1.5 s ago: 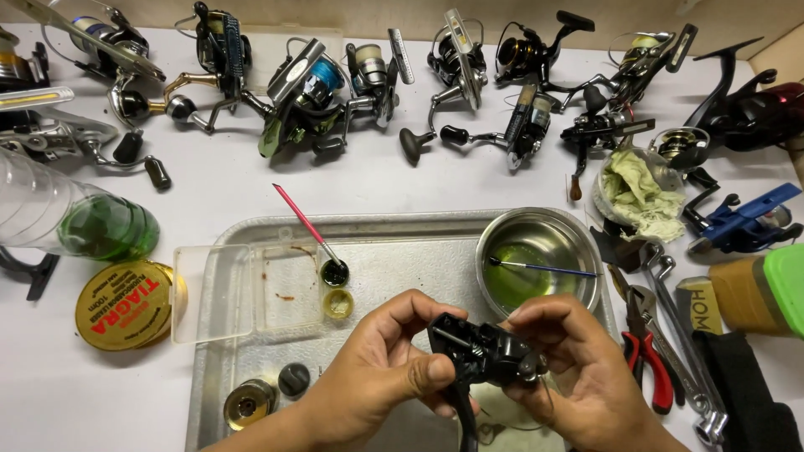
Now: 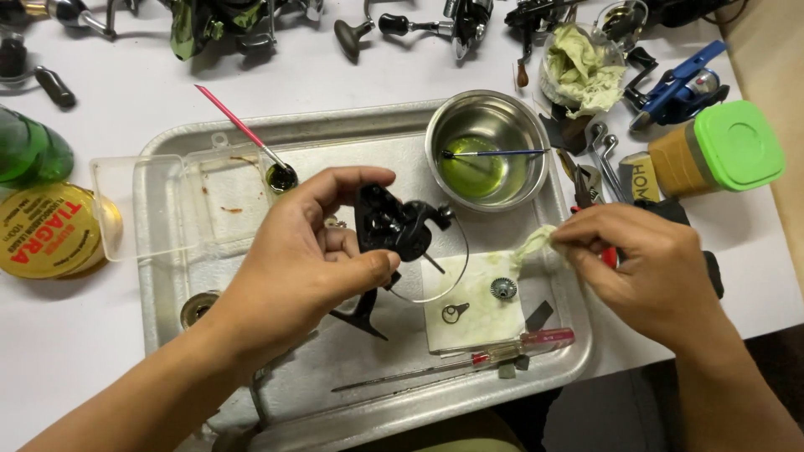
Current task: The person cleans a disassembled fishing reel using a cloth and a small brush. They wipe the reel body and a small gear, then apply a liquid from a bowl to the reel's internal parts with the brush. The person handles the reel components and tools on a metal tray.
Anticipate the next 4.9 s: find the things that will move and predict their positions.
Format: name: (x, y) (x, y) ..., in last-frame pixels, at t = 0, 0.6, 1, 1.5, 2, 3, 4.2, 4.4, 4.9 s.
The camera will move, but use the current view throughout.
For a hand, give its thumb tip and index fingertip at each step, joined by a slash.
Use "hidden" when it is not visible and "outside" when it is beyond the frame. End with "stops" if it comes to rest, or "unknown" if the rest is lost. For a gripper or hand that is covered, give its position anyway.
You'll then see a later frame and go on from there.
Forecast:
black fishing reel body: (389, 229) (408, 295) (368, 253) (391, 253) (387, 239) stops
crumpled pale green wiping cloth: (538, 244) (402, 268) (571, 205) (617, 286) (603, 295) (587, 277) (474, 310) (479, 311) (472, 310)
small grey metal gear: (504, 289) (504, 289) (504, 289) (504, 289) (504, 289) (464, 307) stops
left hand: (396, 258)/(393, 185) (422, 317)/(403, 261) (363, 266)/(374, 209) (380, 246)/(410, 204) (455, 246)/(465, 252) (455, 305)/(458, 287) (451, 307)/(459, 286) (466, 322)/(462, 287) (461, 316)/(469, 294)
right hand: (565, 249)/(555, 240) (406, 280)/(407, 276) (600, 220)/(638, 205) (655, 281)/(680, 277) (631, 300)/(650, 292) (596, 277)/(610, 265) (471, 320)/(484, 294) (494, 310)/(492, 293) (482, 313)/(485, 300)

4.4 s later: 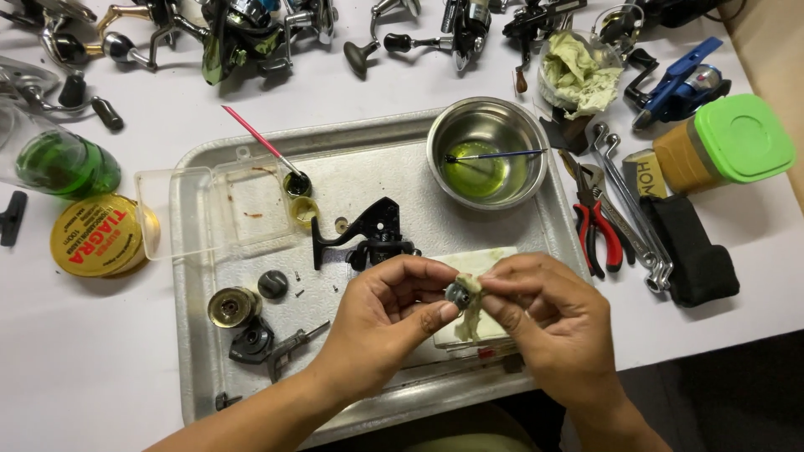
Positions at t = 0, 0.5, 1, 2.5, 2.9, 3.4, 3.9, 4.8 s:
crumpled pale green wiping cloth: (471, 301) (462, 299) (500, 289) (489, 294) (465, 318) (472, 310) (465, 268) (525, 274)
small grey metal gear: (457, 295) (457, 291) (456, 288) (447, 273) (454, 294) (455, 289) (468, 308) (445, 292)
left hand: (457, 311)/(455, 280) (453, 306)/(462, 286) (453, 302)/(447, 273) (438, 285)/(422, 264) (452, 313)/(437, 294) (450, 306)/(421, 285) (464, 321)/(433, 288) (457, 313)/(445, 275)
right hand: (485, 301)/(483, 284) (472, 302)/(474, 289) (510, 285)/(513, 266) (489, 286)/(491, 276) (466, 323)/(483, 320) (479, 310)/(490, 301) (476, 275)/(476, 266) (552, 277)/(520, 263)

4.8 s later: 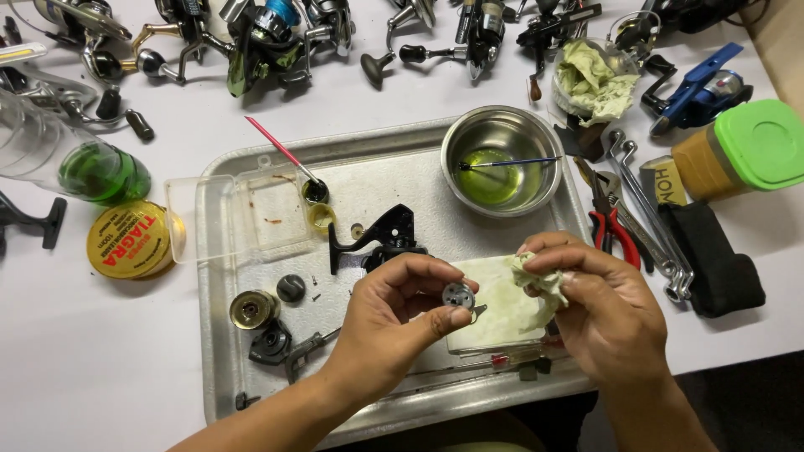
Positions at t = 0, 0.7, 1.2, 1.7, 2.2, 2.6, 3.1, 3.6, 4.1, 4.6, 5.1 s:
crumpled pale green wiping cloth: (538, 281) (475, 305) (460, 310) (527, 270) (467, 294) (467, 281) (467, 296) (500, 312) (489, 280) (490, 280) (485, 292)
small grey metal gear: (457, 298) (457, 308) (456, 305) (456, 301) (456, 299) (462, 301) (465, 307) (450, 282) (472, 276) (445, 275) (463, 293)
left hand: (469, 318)/(457, 281) (474, 324)/(432, 299) (459, 326)/(432, 292) (475, 313)/(473, 290) (469, 314)/(431, 287) (470, 313)/(441, 282) (458, 300)/(443, 280) (443, 284)/(432, 252) (461, 301)/(468, 272) (447, 291)/(440, 262) (461, 312)/(433, 268)
right hand: (565, 284)/(532, 270) (481, 303)/(471, 297) (478, 310)/(468, 313) (504, 294)/(513, 268) (468, 297)/(468, 284) (469, 282)/(467, 273) (473, 295)/(464, 291) (455, 309)/(462, 295) (482, 286)/(489, 278) (489, 292)/(497, 283) (484, 305)/(482, 289)

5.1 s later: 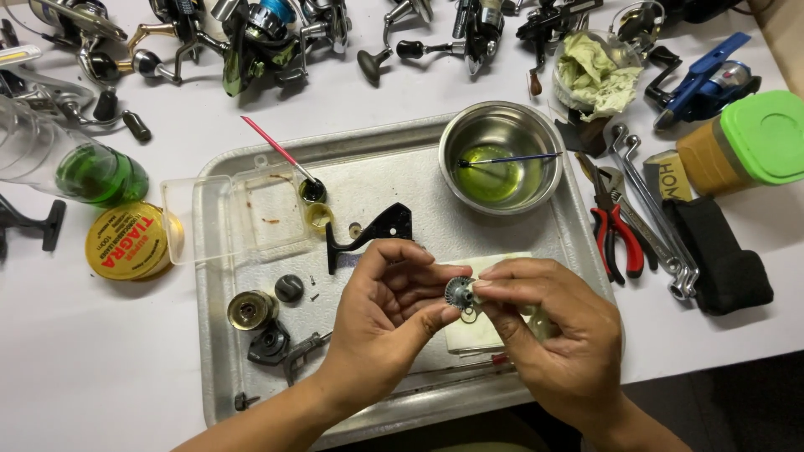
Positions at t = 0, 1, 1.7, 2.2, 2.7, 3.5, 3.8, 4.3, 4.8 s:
crumpled pale green wiping cloth: (482, 291) (477, 307) (473, 316) (559, 284) (587, 318) (543, 301) (519, 279) (469, 275) (478, 309)
small grey metal gear: (460, 293) (471, 321) (473, 320) (475, 319) (476, 305) (478, 284) (483, 268) (486, 268) (490, 268)
left hand: (458, 312)/(429, 268) (469, 331)/(454, 318) (465, 329)/(439, 304) (458, 328)/(435, 304) unknown
right hand: (481, 305)/(479, 288) (488, 319)/(478, 313) (490, 326)/(482, 326) (568, 296)/(577, 276) (600, 334)/(616, 309) (487, 295)/(486, 280) (494, 279)/(485, 261) (460, 289)/(460, 280) (489, 298)/(486, 285)

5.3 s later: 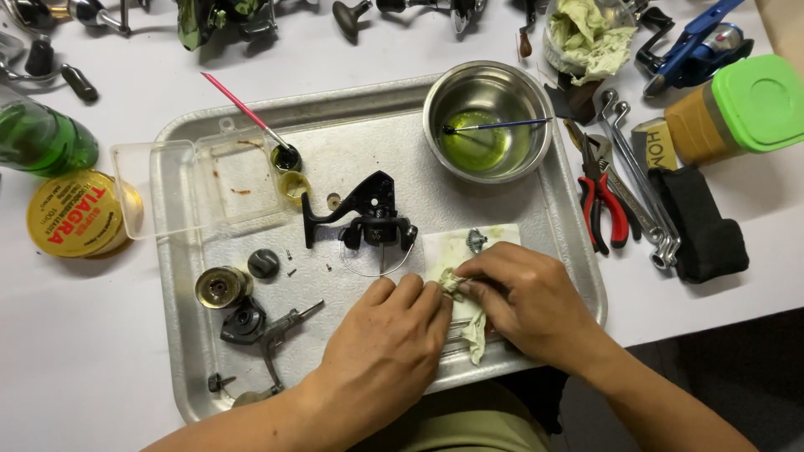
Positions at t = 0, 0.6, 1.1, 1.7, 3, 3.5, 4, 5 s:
crumpled pale green wiping cloth: (460, 299) (488, 283) (474, 293) (473, 291) (425, 265) (459, 305) (481, 295) (783, 94)
left hand: (436, 325)/(440, 307) (440, 324)/(450, 296) (472, 365)/(512, 322) (489, 378)/(526, 348) (430, 276)/(477, 255) (480, 315)/(501, 293) (470, 296)/(478, 293) (406, 321)/(422, 335)
right hand: (466, 286)/(461, 274) (499, 274)/(496, 260) (493, 285)/(480, 278) (498, 298)/(485, 287) (457, 309)/(437, 272) (460, 316)/(473, 288) (540, 266)/(540, 254) (774, 96)/outside

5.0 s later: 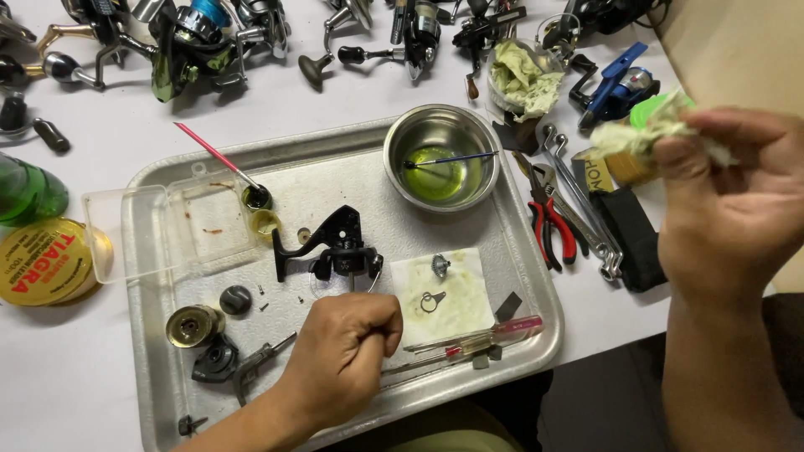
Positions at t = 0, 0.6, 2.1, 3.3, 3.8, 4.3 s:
crumpled pale green wiping cloth: (651, 133) (535, 94) (514, 104) stops
left hand: (372, 345)/(386, 357) (441, 368)/(429, 351) (355, 280)/(334, 319) (196, 270)/(151, 251) (185, 294)/(145, 268) (201, 306)/(152, 277)
right hand: (655, 132)/(693, 122) (530, 121)/(517, 89) (486, 290)/(489, 278) (470, 301)/(470, 295) stops

